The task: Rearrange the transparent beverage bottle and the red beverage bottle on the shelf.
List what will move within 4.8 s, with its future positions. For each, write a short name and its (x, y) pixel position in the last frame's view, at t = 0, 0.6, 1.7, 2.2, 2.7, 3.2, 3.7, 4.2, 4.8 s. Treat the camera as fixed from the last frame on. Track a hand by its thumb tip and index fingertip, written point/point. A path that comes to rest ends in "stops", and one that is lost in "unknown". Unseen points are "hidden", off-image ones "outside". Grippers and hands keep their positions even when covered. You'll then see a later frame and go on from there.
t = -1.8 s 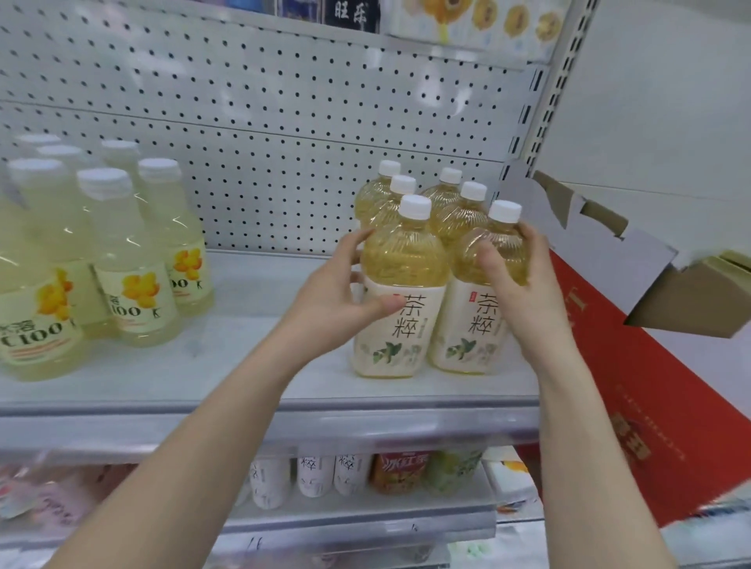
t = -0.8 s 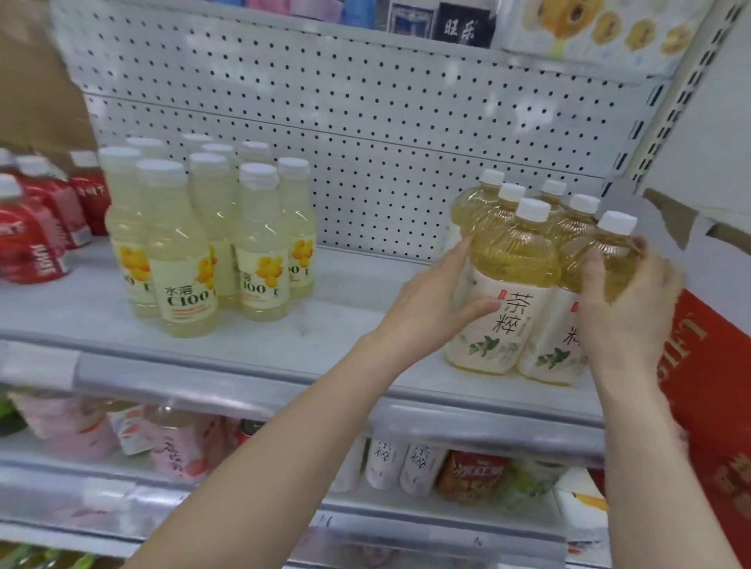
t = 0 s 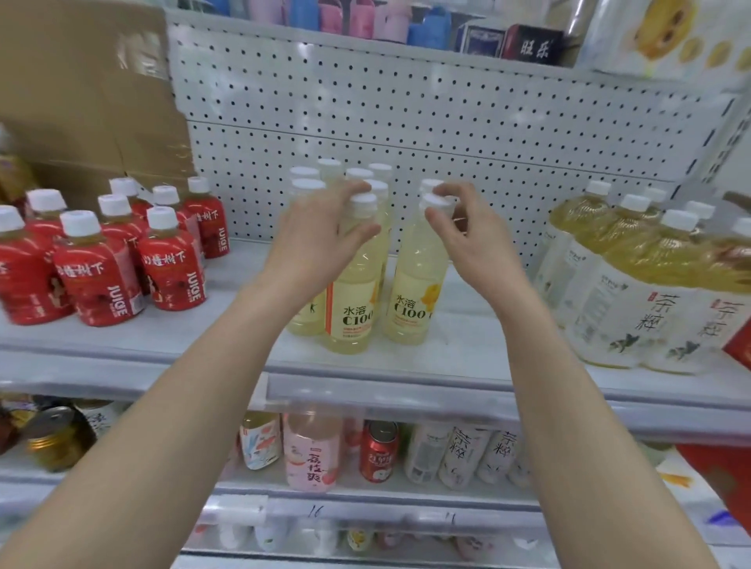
clear C100 lemon drink bottle: (380, 194) (380, 194) (380, 194) (380, 194) (405, 202) (419, 199) stops
clear C100 lemon drink bottle: (329, 176) (329, 176) (329, 176) (329, 176) (327, 197) (315, 190) (332, 188) stops
left hand: (378, 223)/(367, 183) (328, 182)/(313, 142) (295, 172)/(298, 152) (300, 173)/(315, 170) (327, 171)/(333, 160) (313, 180)/(322, 166) (313, 165)/(326, 155) (341, 229)/(306, 179) (345, 238)/(291, 184)
right hand: (429, 208)/(434, 194) (417, 217)/(426, 203) (417, 193)/(412, 188) (412, 157)/(401, 152) (398, 177)/(391, 167) (353, 172)/(340, 163) (393, 141)/(379, 142) (415, 216)/(428, 203) (393, 218)/(417, 181)

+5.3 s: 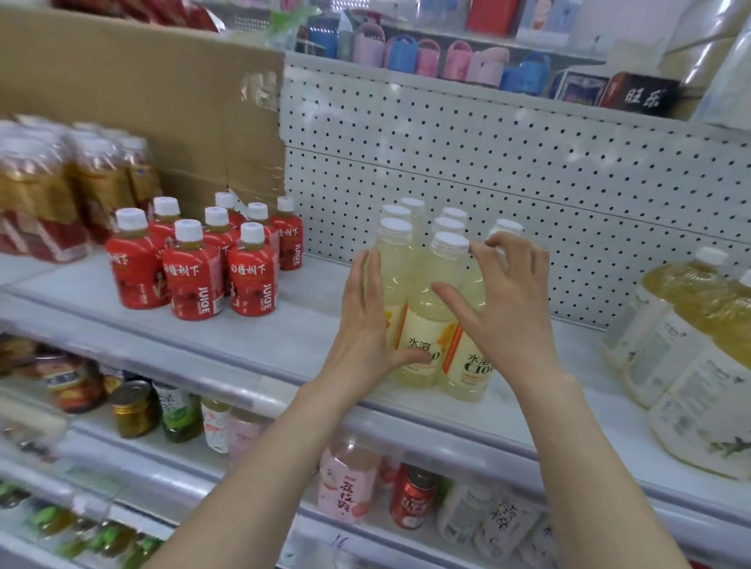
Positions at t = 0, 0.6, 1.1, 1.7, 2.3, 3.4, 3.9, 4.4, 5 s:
red hawthorn juice bottle: (252, 272) (249, 273) (235, 290) (221, 283) (221, 283) (221, 283) (217, 284) (226, 284) (225, 285)
red hawthorn juice bottle: (138, 260) (132, 262) (134, 266) (142, 264) (146, 263) (146, 263) (138, 266) (169, 264) (165, 258)
red hawthorn juice bottle: (264, 235) (264, 235) (264, 235) (264, 235) (261, 249) (245, 243) stops
red hawthorn juice bottle: (286, 235) (286, 235) (286, 235) (286, 235) (286, 235) (270, 235) (267, 225) stops
left hand: (431, 357)/(369, 250) (135, 230)/(131, 199) (132, 231)/(152, 212) (138, 222)/(157, 205) (147, 185)/(176, 189) (231, 205)/(247, 198) (154, 216)/(179, 196) (184, 285)/(185, 216) outside
right hand: (441, 281)/(474, 251) (236, 230)/(251, 210) (228, 247)/(220, 241) (169, 224)/(187, 211) (262, 226)/(246, 221) (267, 216)/(270, 211) (190, 232)/(225, 215) (184, 259)/(224, 227) (44, 173)/(60, 141)

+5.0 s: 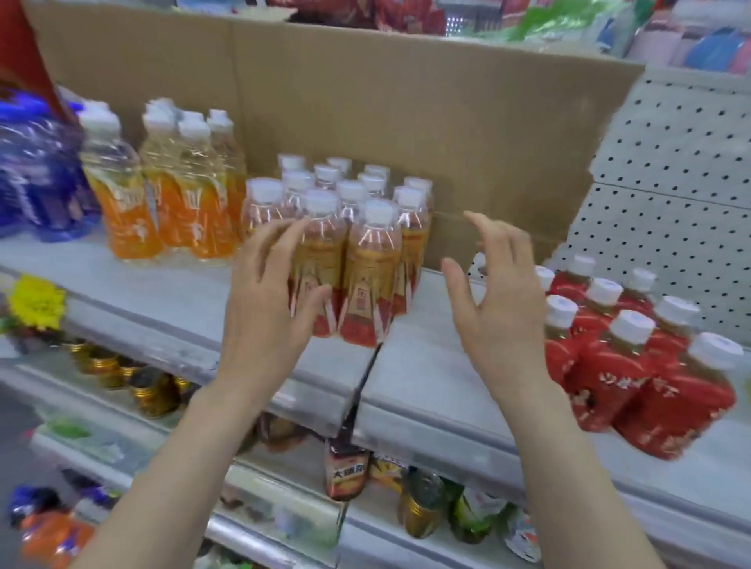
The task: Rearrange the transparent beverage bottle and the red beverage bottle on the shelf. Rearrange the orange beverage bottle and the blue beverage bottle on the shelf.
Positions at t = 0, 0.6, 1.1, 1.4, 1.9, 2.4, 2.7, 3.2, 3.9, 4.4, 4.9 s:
gold and red energy drink bottle: (290, 182) (290, 182) (290, 182) (290, 182) (290, 182) (288, 187) (270, 200) (212, 236) (263, 212) (316, 193) (317, 194)
gold and red energy drink bottle: (406, 249) (406, 249) (400, 216) (381, 218) stops
left hand: (323, 283)/(298, 218) (298, 275)/(244, 182) (289, 265)/(254, 179) (291, 266)/(247, 181) (269, 145)/(272, 131) (292, 182)/(289, 150) (276, 186)/(270, 151) (217, 196)/(219, 155) (274, 191)/(278, 161) (307, 202)/(321, 162) (288, 160)/(304, 159)
right hand: (452, 259)/(472, 217) (331, 226)/(366, 226) (401, 184)/(400, 203) (384, 186)/(382, 199) (416, 169)/(434, 159) (397, 176)/(410, 171) (401, 169)/(418, 163) (375, 170)/(370, 172) (408, 171)/(400, 170) (390, 188)/(396, 178) (412, 157)/(401, 160)

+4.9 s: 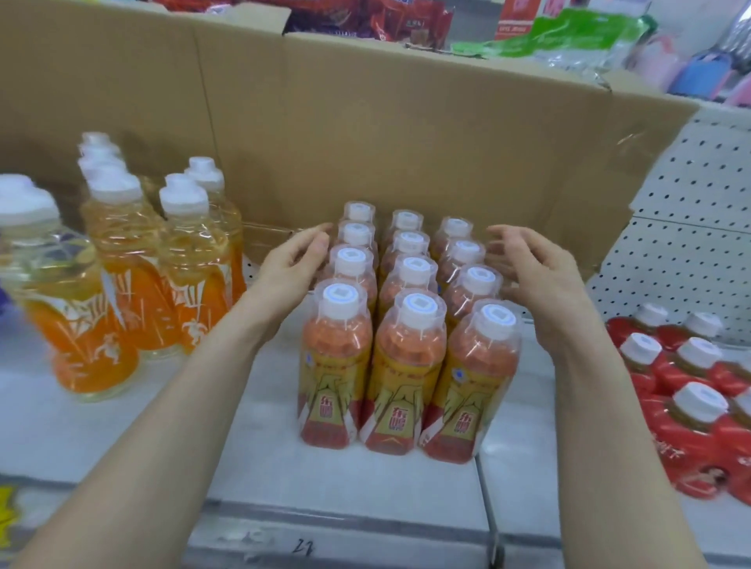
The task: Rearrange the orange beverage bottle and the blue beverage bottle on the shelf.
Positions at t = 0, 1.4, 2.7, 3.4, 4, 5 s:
orange sports drink bottle: (61, 291) (61, 291) (40, 316) (79, 313) (90, 316) (90, 316)
orange sports drink bottle: (197, 267) (197, 267) (197, 267) (189, 300) (194, 305) (194, 305)
orange sports drink bottle: hidden (43, 206) (43, 206) (43, 206) (43, 206) (179, 216)
orange sports drink bottle: hidden (30, 197) (30, 197) (30, 197) (30, 197) (110, 212)
left hand: (329, 233)/(337, 222) (100, 325)/(17, 265) (41, 323)/outside (50, 329)/(32, 236) (55, 143)/(45, 118) (115, 107)/(165, 138)
right hand: (503, 227)/(483, 229) (330, 282)/(350, 244) (47, 163)/(89, 133) (137, 219)/(176, 202) (196, 150)/(222, 136) (168, 176)/(182, 172)

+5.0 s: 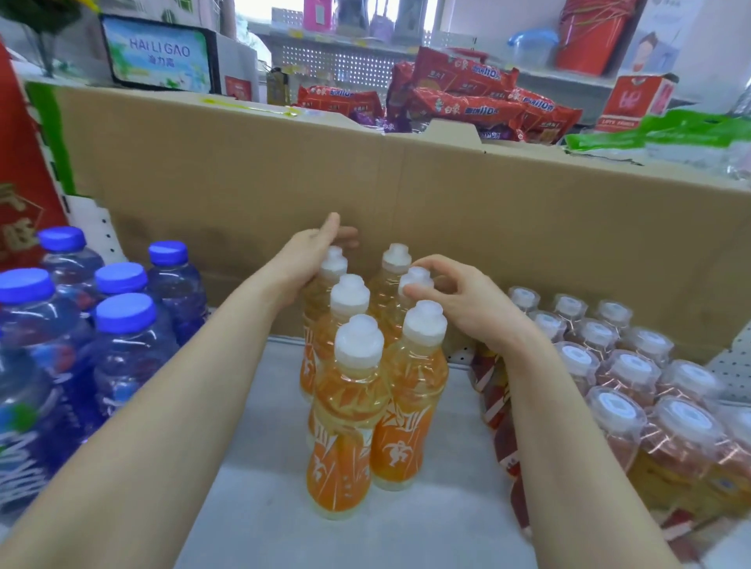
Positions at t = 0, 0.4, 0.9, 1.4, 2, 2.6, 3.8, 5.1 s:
orange sports drink bottle: (347, 420) (347, 420) (347, 418) (322, 376) (326, 377) (342, 371) stops
orange sports drink bottle: (410, 397) (410, 397) (412, 402) (386, 378) (389, 382) stops
orange sports drink bottle: (408, 317) (404, 326) (395, 303) stops
orange sports drink bottle: (325, 307) (330, 295) (333, 281) stops
blue Mizone bottle with green label: (18, 434) (18, 434) (18, 434) (18, 434) (18, 434) (10, 417) (3, 420) (3, 420)
blue Mizone bottle with peach label: (131, 364) (131, 364) (131, 364) (131, 364) (131, 364) (160, 385) (121, 400) (121, 400)
blue Mizone bottle: (73, 270) (73, 270) (73, 270) (73, 270) (73, 270) (73, 270) (136, 270) (7, 283)
blue Mizone bottle: (177, 291) (177, 291) (177, 291) (177, 291) (177, 291) (177, 291) (205, 270) (84, 289)
left hand: (337, 214)/(360, 234) (341, 276)/(337, 252) (381, 476)/(343, 364) (345, 424)/(334, 364) (340, 424)/(314, 355) outside (134, 244)/(151, 228) outside
right hand: (404, 282)/(405, 274) (400, 291)/(398, 284) (406, 388)/(433, 347) (375, 359)/(409, 326) (374, 359)/(406, 318) (79, 356)/(136, 313) (185, 249)/(196, 234) (51, 332)/(101, 300)

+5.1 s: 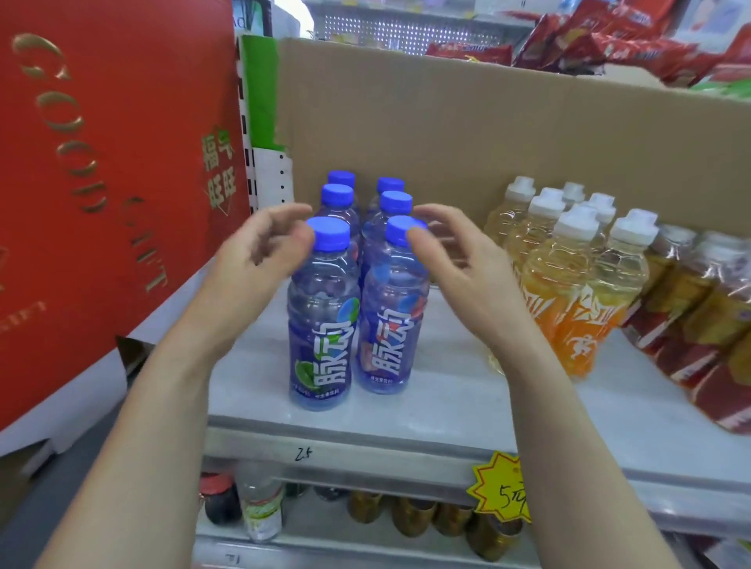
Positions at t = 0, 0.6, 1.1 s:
blue Mizone bottle with green label: (324, 317) (331, 288) (330, 286)
left hand: (316, 238)/(314, 209) (350, 298)/(334, 219) (345, 307)/(326, 224)
right hand: (412, 229)/(411, 212) (386, 251)/(408, 206) (370, 254)/(405, 202)

